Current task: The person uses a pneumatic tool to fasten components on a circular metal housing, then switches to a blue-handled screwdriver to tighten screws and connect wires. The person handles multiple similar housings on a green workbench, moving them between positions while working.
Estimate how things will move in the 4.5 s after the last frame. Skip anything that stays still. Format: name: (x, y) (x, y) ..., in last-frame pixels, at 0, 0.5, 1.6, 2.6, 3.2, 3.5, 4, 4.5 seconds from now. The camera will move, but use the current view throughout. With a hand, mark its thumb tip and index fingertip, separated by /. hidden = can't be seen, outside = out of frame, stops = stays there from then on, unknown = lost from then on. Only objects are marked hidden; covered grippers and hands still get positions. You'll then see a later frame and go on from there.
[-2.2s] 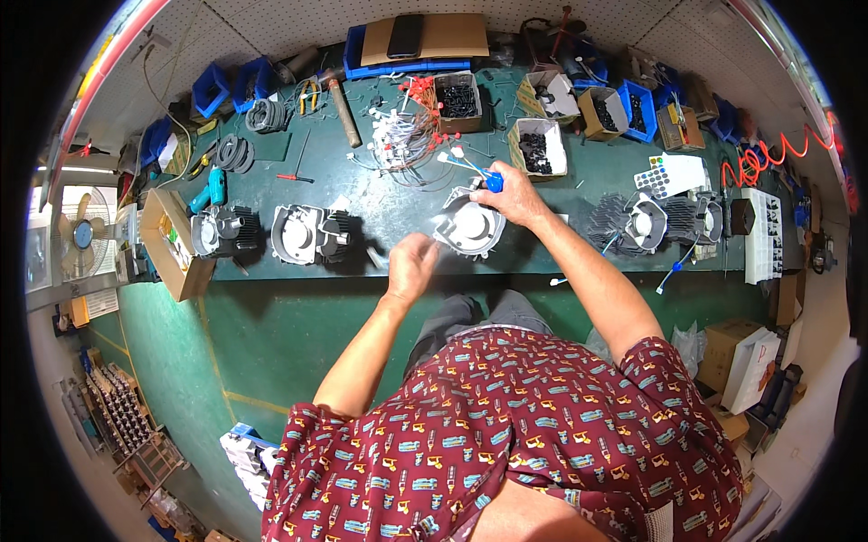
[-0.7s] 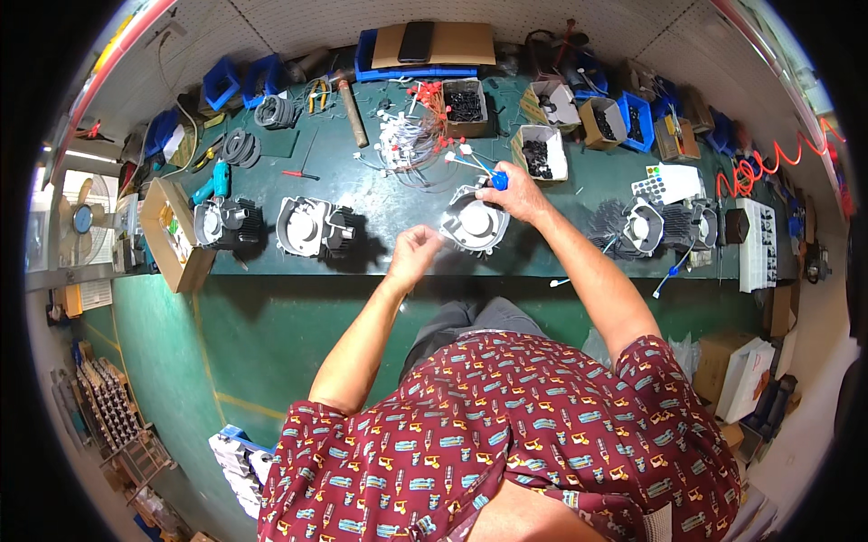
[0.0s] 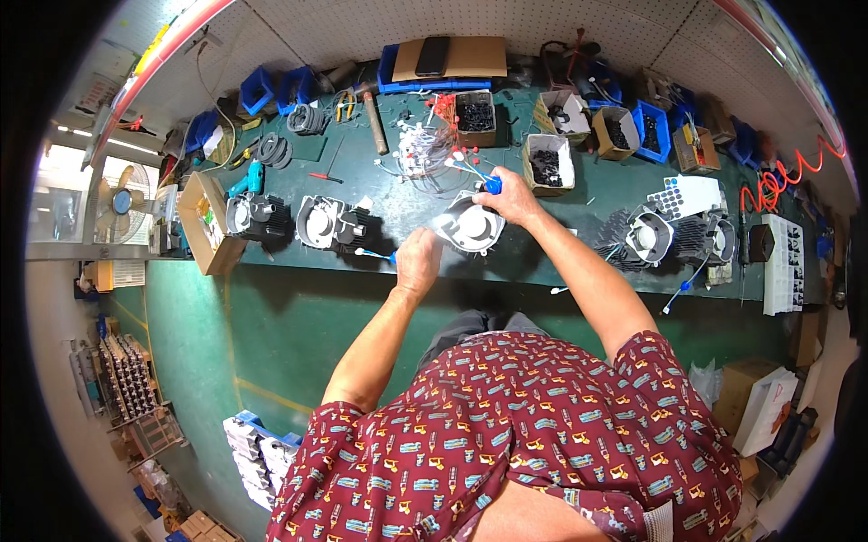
finned round metal housing: (332, 224) (332, 224) (332, 224) (338, 217) (323, 218) (317, 216) (235, 203) (235, 203)
sensor cable with blue bulb: (392, 257) (424, 279) (335, 257) stops
sensor cable with blue bulb: (491, 183) (486, 181) (304, 251) (309, 245) (297, 281) (291, 286) (258, 289) (252, 285)
sensor cable with blue bulb: (494, 186) (488, 184) (358, 234) (364, 186) (357, 189) (357, 188) (298, 195) (281, 212)
left hand: (439, 239)/(433, 240) (437, 236)/(436, 242) (300, 251)/(297, 237) (308, 246)/(315, 244) (315, 242)/(322, 246) (316, 246)/(319, 253) (271, 240)/(280, 247) (267, 234)/(277, 233)
right hand: (475, 198)/(492, 189) (470, 198)/(487, 185) (345, 249)/(347, 251) (357, 198)/(360, 180) (351, 200)/(349, 183) (351, 200)/(348, 181) (279, 211)/(287, 205) (267, 225)/(275, 225)

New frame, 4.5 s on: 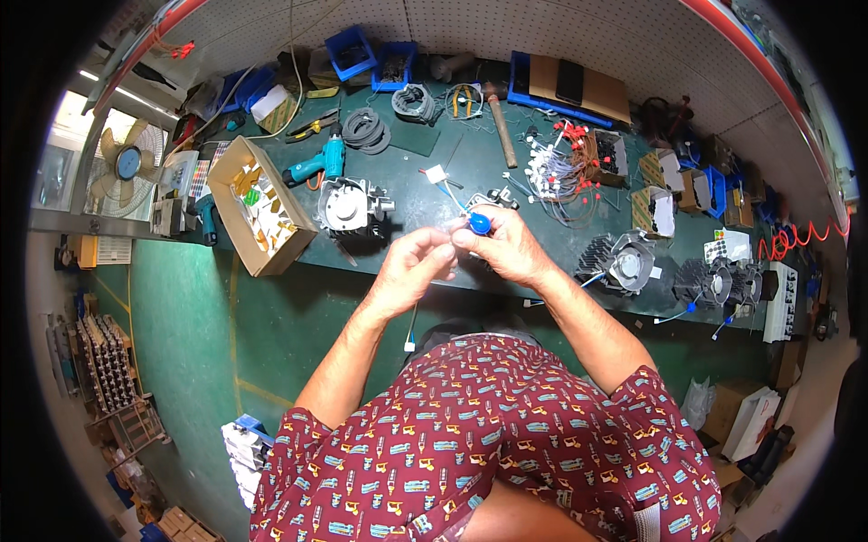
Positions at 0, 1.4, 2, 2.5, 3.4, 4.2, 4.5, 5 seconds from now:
finned round metal housing: (494, 211) (494, 211) (494, 211) (494, 211) (494, 211) (494, 211) (494, 211) (486, 229)
sensor cable with blue bulb: (414, 312) (422, 318) (456, 267) (397, 255) (471, 269) (478, 269) (454, 248) (434, 261)
sensor cable with blue bulb: (479, 224) (491, 229) (470, 213) (463, 210) (466, 215) (475, 212) (478, 207) (525, 195)
left hand: (451, 247)/(457, 247) (439, 250)/(437, 249) (429, 205)/(436, 200) (440, 203)/(446, 195) (432, 200)/(437, 205) (438, 199)/(441, 203) (431, 203)/(435, 205) (433, 263)/(432, 272)
right hand: (458, 237)/(457, 237) (470, 235)/(466, 229) (451, 224)/(452, 233) (448, 217)/(447, 222) (449, 234)/(446, 239) (457, 225)/(449, 227) (462, 212)/(455, 212) (503, 206)/(516, 196)

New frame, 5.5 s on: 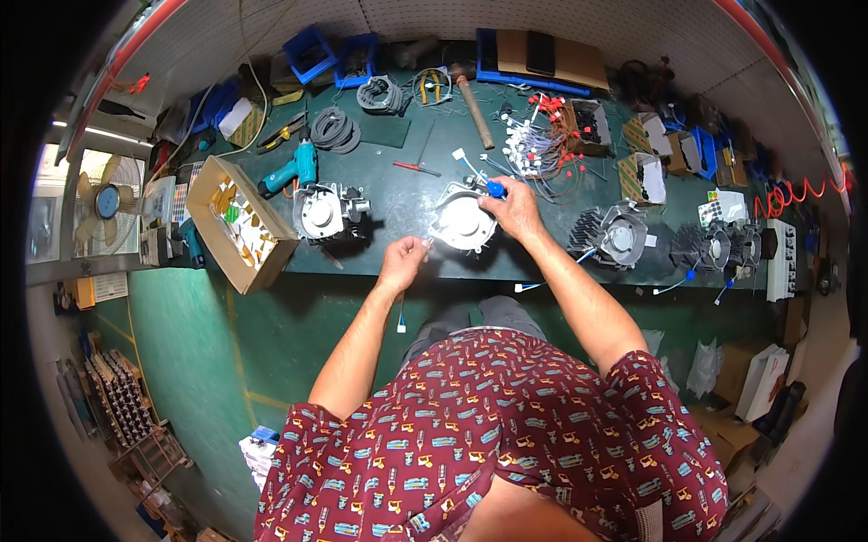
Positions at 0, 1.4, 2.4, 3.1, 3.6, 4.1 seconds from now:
sensor cable with blue bulb: (403, 298) (382, 255) (413, 281) (377, 259) (409, 267) (448, 271)
left hand: (428, 243)/(430, 252) (430, 244)/(423, 244) (432, 240)/(436, 248) (431, 250)/(423, 238) (406, 285)/(412, 284) (435, 278)/(437, 285)

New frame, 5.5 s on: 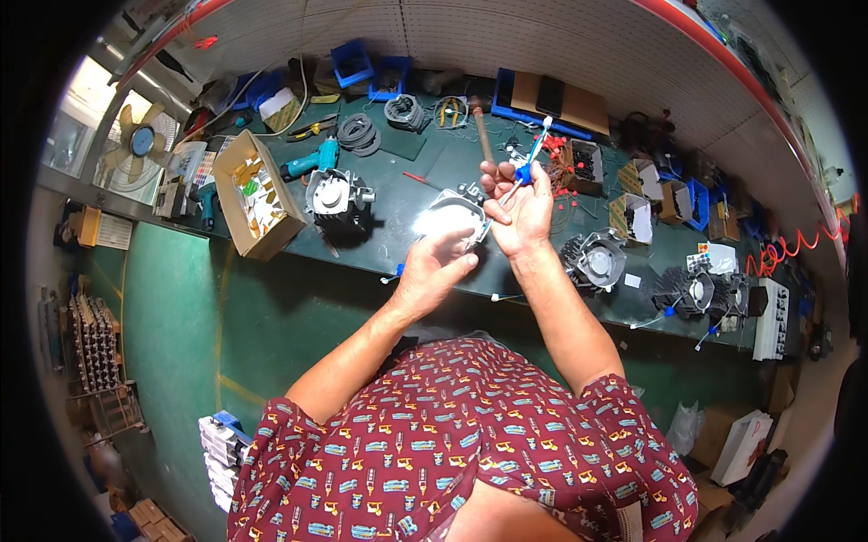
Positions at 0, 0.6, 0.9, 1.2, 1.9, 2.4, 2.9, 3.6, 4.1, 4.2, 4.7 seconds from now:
sensor cable with blue bulb: (523, 173) (284, 236) (294, 219) (313, 233) hidden hidden (308, 266) (310, 263) (311, 266) (306, 263) (298, 269)
left hand: (471, 259)/(470, 234) (252, 198)/(260, 186) (294, 219)/(299, 217) (312, 237)/(311, 244) (326, 230)/(329, 235) stops
right hand: (535, 161)/(503, 167) (353, 220)/(364, 220) (364, 203)/(372, 177) (371, 182)/(379, 157) (355, 186)/(357, 167) stops

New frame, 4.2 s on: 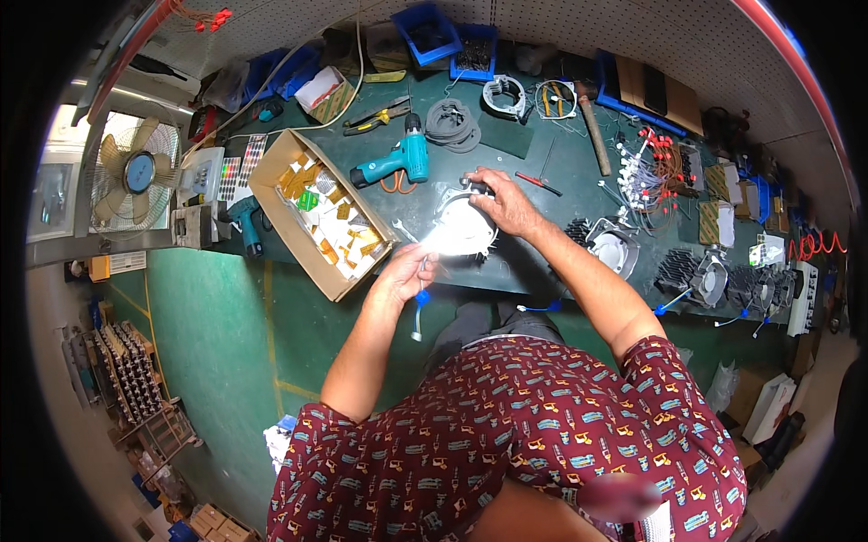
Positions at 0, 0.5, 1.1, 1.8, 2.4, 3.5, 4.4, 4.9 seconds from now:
sensor cable with blue bulb: (422, 297) (412, 303) (431, 308) (421, 299) (410, 298) (389, 297) (419, 300) (407, 285)
left hand: (435, 244)/(433, 250) (441, 248)/(436, 253) (434, 247)/(435, 253) (435, 244)/(439, 254) (437, 249)/(435, 251) (434, 244)/(431, 250) (438, 248)/(437, 252) (419, 294)/(408, 279)

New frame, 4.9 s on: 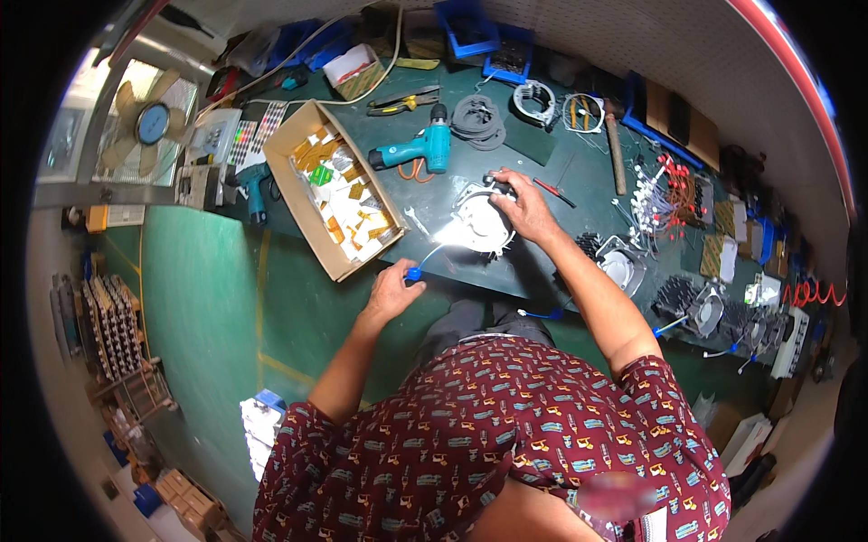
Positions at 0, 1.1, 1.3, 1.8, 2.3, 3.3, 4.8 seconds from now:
finned round metal housing: (481, 222) (482, 222) (481, 224) (480, 224) (506, 224) stops
sensor cable with blue bulb: (412, 274) (397, 245) (462, 292) (437, 281) (424, 178) stops
small metal wrench: (418, 222) (418, 222) (418, 222) (418, 222) (417, 221) (409, 264) (447, 206)
left hand: (422, 285)/(413, 268) (400, 263)/(408, 265) (449, 302)/(447, 302) (431, 295)/(440, 301) (442, 239)/(428, 237) (423, 258)/(420, 251) (469, 202)/(469, 202)
right hand: (493, 200)/(494, 175) (495, 198)/(495, 175) (493, 198)/(493, 174) (493, 196)/(493, 173) (530, 215)/(546, 198) (512, 208)/(515, 187) (507, 203)/(509, 185)

